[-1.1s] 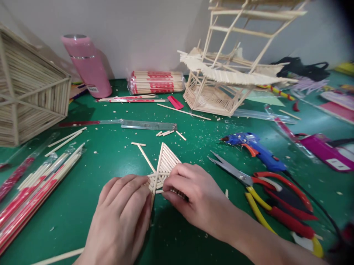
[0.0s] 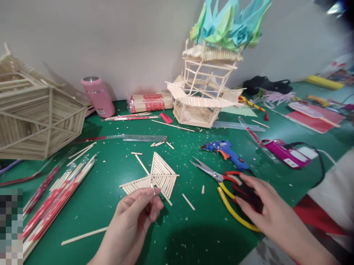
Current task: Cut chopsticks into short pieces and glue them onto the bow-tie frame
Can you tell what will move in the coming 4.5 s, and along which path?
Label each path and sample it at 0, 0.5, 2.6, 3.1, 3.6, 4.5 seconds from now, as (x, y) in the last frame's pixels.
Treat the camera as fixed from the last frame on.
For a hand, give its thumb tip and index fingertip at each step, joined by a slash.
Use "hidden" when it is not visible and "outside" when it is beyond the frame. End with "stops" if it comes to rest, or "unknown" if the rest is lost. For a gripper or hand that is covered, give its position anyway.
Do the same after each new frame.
scissors with red and yellow handles: (228, 184) (229, 184) (194, 227) hidden hidden (187, 226)
short chopstick piece: (155, 191) (154, 192) (149, 205) (151, 210) (149, 209) (153, 204)
left hand: (157, 188)/(161, 192) (157, 190)/(162, 194) (155, 211)/(166, 214) (153, 215)/(168, 216) (151, 216)/(164, 214) (147, 210)/(159, 212)
right hand: (240, 194)/(240, 176) (238, 197)/(232, 177) (203, 259)/(196, 223) unknown

